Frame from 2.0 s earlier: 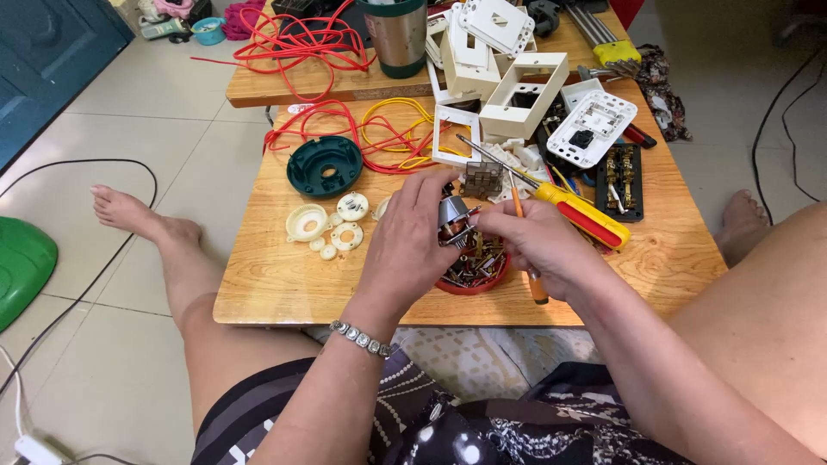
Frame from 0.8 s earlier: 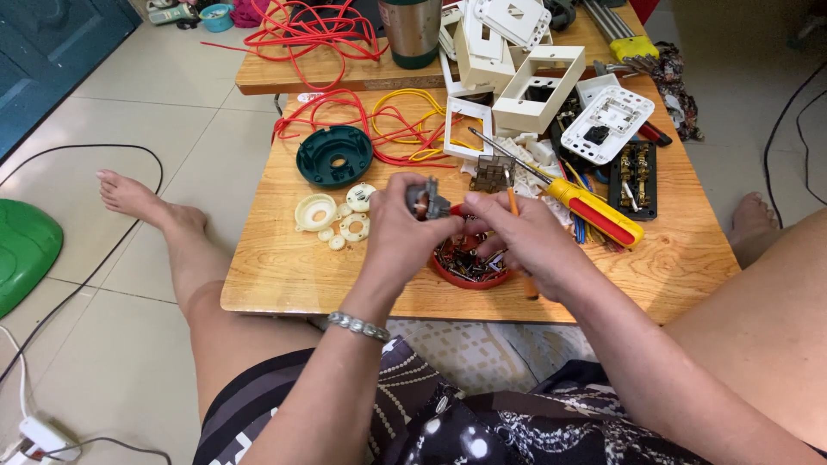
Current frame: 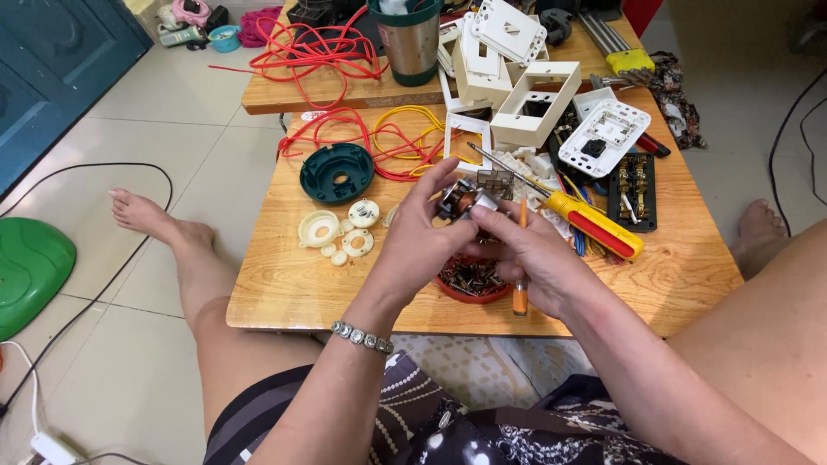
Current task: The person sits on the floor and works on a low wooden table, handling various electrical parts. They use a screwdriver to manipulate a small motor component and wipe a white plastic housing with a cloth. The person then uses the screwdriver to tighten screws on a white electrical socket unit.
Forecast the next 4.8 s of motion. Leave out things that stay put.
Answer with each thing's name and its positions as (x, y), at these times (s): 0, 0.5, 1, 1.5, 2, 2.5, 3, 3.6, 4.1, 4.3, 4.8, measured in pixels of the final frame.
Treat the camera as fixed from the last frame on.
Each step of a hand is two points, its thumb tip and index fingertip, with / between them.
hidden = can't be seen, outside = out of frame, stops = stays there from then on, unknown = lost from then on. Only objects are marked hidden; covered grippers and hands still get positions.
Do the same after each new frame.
motor stator ring with copper coils: (478, 207) (483, 207) (480, 227) (474, 232) (476, 230) (480, 234) (485, 232) (481, 233) (482, 233) (479, 229) (456, 208)
motor rotor with metal bracket: (468, 203) (474, 208) (475, 217) stops
small black and silver motor bracket: (451, 200) (457, 207) hidden hidden hidden (426, 206) (332, 223) (302, 250) stops
left hand: (469, 224)/(452, 158) (463, 180)/(462, 189) (464, 189)/(465, 201) (460, 190)/(463, 205) (464, 191)/(458, 202) (421, 176)/(427, 193) (328, 226)/(320, 213) (292, 258)/(288, 255) (301, 201)/(295, 175) (436, 182)/(436, 173) (471, 198)/(464, 196)
right hand: (473, 208)/(481, 206) (474, 223)/(490, 194) (462, 219)/(466, 212) (460, 222)/(464, 218) (461, 222)/(467, 218) (470, 213)/(478, 222) (479, 207)/(489, 219) (474, 210)/(486, 222) (471, 208)/(486, 222) (470, 211)/(488, 219) (469, 230)/(478, 197)

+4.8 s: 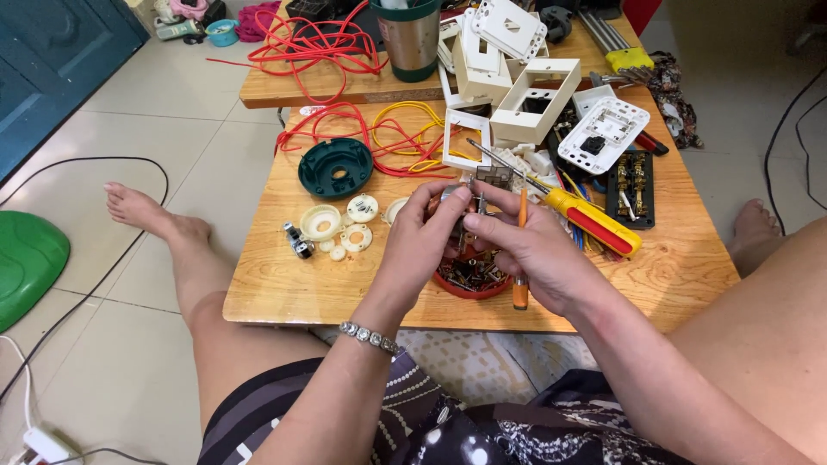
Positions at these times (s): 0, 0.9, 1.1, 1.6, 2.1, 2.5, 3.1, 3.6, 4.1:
small orange screwdriver: (522, 245) (515, 249) (516, 246) (529, 245) (535, 240) (535, 242) (540, 236) (541, 236) (535, 239)
motor stator ring with copper coils: (455, 201) (461, 217) (455, 218) (424, 211) (372, 231) (379, 186) (387, 171) stops
motor rotor with metal bracket: (469, 213) (475, 223) (473, 222) (463, 213) (476, 197) (475, 198) (481, 192) (481, 192) (477, 199)
left hand: (470, 191)/(463, 190) (468, 189)/(472, 208) (460, 187)/(469, 208) (410, 173)/(425, 202) (409, 249)/(377, 216) (402, 205)/(374, 168) (403, 179)/(376, 153) (410, 176)/(392, 142) (480, 204)/(468, 212)
right hand: (468, 223)/(477, 191) (449, 249)/(472, 192) (450, 252)/(470, 194) (468, 236)/(484, 189) (478, 212)/(493, 182) (477, 212)/(492, 185) (483, 206)/(499, 179) (483, 207)/(500, 178) (469, 229)/(497, 182)

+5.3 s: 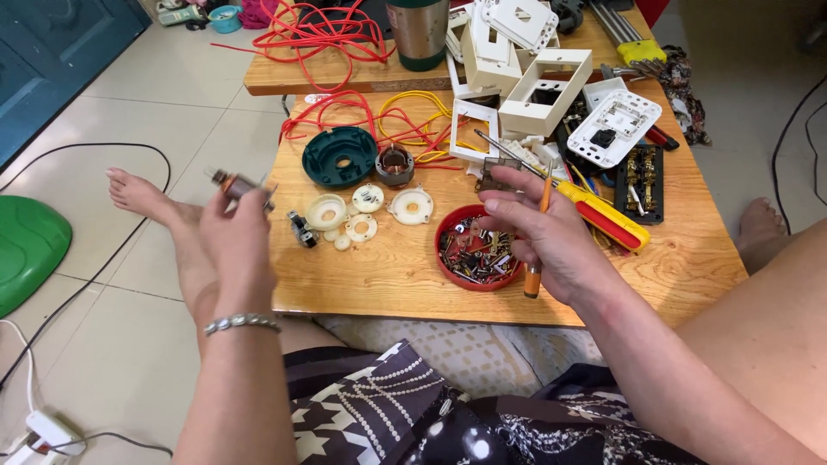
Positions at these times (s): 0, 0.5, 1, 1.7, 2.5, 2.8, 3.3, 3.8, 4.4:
small orange screwdriver: (540, 232) (531, 223) (533, 220) (579, 216) (579, 234) (572, 231) (553, 203) (508, 162) hidden
motor rotor with metal bracket: (243, 190) (257, 204) (308, 188) stops
red dish of screws: (478, 248) (478, 248) (478, 248) (478, 248) (488, 244) (496, 238) (499, 228) (488, 195) (476, 130)
left hand: (261, 193)/(238, 182) (267, 217)/(245, 214) (294, 195)/(287, 193) (301, 180)/(291, 164) (467, 225)/(449, 209) (464, 220)/(452, 208) (471, 222)/(457, 203) (472, 212)/(461, 192) (467, 208)/(449, 181)
right hand: (487, 205)/(496, 167) (487, 201)/(491, 169) (491, 197)/(494, 172) (545, 190)/(557, 168) (544, 221)/(543, 197) (533, 232)/(537, 208) (545, 223)/(540, 197) (545, 209)/(528, 188) (525, 187)/(515, 179)

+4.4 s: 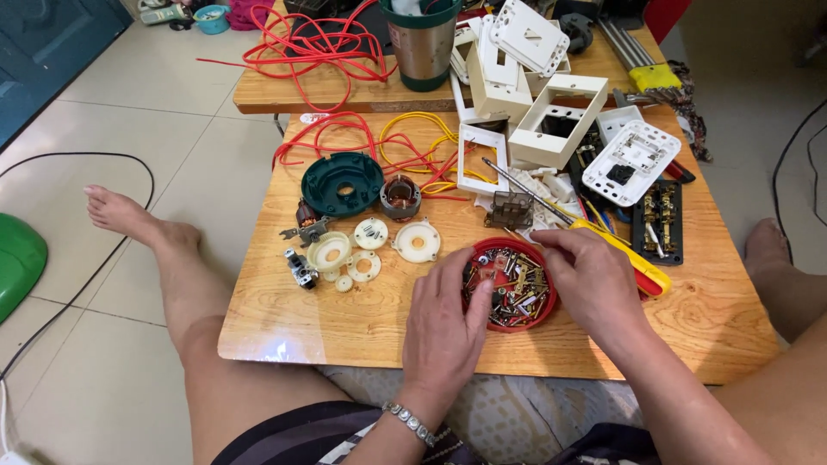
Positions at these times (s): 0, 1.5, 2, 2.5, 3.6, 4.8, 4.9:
steel and green blender housing: (423, 39) (381, 53) (482, 115) (543, 142) (526, 123) (543, 140) (540, 138)
white cotton strip: hidden (391, 36) (480, 95) (546, 101) (563, 101) (547, 89) (563, 100)
white cotton wad: hidden (377, 21) (475, 76) (536, 105) (526, 113) (531, 90) (539, 93)
left hand: (489, 285)/(468, 251) (410, 88)/(384, 67) (468, 152)/(461, 132) (513, 184)/(518, 152) (553, 114)/(509, 134) (541, 104)/(514, 134) (524, 93)/(508, 136)
right hand: (549, 254)/(536, 241) (546, 178)/(531, 163) (566, 86)/(551, 68) (548, 106)/(550, 88) (580, 108)/(563, 85) (564, 97)/(545, 77) (585, 95)/(558, 65)

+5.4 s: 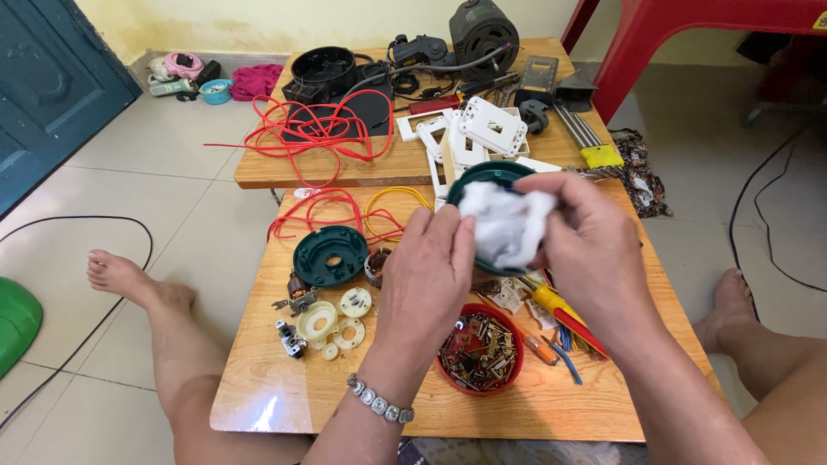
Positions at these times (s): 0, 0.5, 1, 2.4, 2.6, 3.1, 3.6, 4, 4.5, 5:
steel and green blender housing: (499, 220) (481, 216) (467, 217) (386, 111) (391, 110) (395, 115) (390, 112) (374, 144) stops
white cotton strip: (523, 222) (502, 218) (541, 211) (517, 193) (521, 192) (538, 167) (539, 167) (524, 201) (501, 349) (476, 435)
white cotton wad: (487, 216) (466, 209) (458, 217) (412, 38) (413, 51) (412, 57) (401, 59) (338, 296) stops
left hand: (470, 223)/(457, 235) (453, 219)/(442, 231) (435, 214)/(433, 241) (380, 94)/(369, 101) (375, 109)/(365, 96) (391, 109)/(387, 100) (396, 114)/(356, 95) (390, 130)/(364, 100) (496, 390)/(492, 332) (462, 455)/(464, 424)
right hand: (544, 217)/(519, 192) (517, 222)/(502, 201) (547, 194)/(535, 173) (527, 195)/(512, 178) (524, 194)/(517, 182) (518, 191)/(518, 184) (516, 196)/(517, 190) (506, 230)/(520, 213) (497, 370)/(492, 358) (481, 427)/(493, 392)

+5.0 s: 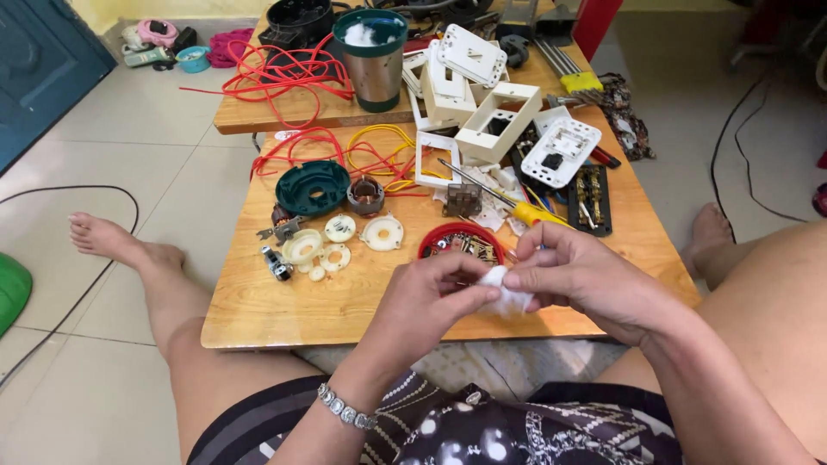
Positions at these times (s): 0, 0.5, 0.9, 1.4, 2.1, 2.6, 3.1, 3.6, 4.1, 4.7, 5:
white cotton strip: (504, 288) (493, 272) (500, 284) (494, 275) (529, 287) (527, 291) (526, 300) (515, 290) (509, 282) (524, 286) (533, 291)
left hand: (493, 299)/(493, 277) (486, 275)/(483, 265) (497, 290)/(489, 262) (496, 286)/(486, 252) (483, 269)/(490, 263) (517, 305)/(505, 276) (532, 311)/(522, 287) (498, 284)/(500, 272) (500, 275)/(502, 263) (512, 285)/(511, 262) (530, 299)/(526, 278)
right hand: (508, 283)/(518, 259) (512, 257)/(503, 253) (510, 283)/(509, 270) (508, 300)/(502, 295) (540, 270)/(540, 256) (548, 285)/(542, 250) (551, 285)/(546, 256) (565, 285)/(537, 259) (535, 279)/(530, 266) (529, 275)/(526, 258) (543, 271)/(546, 254)

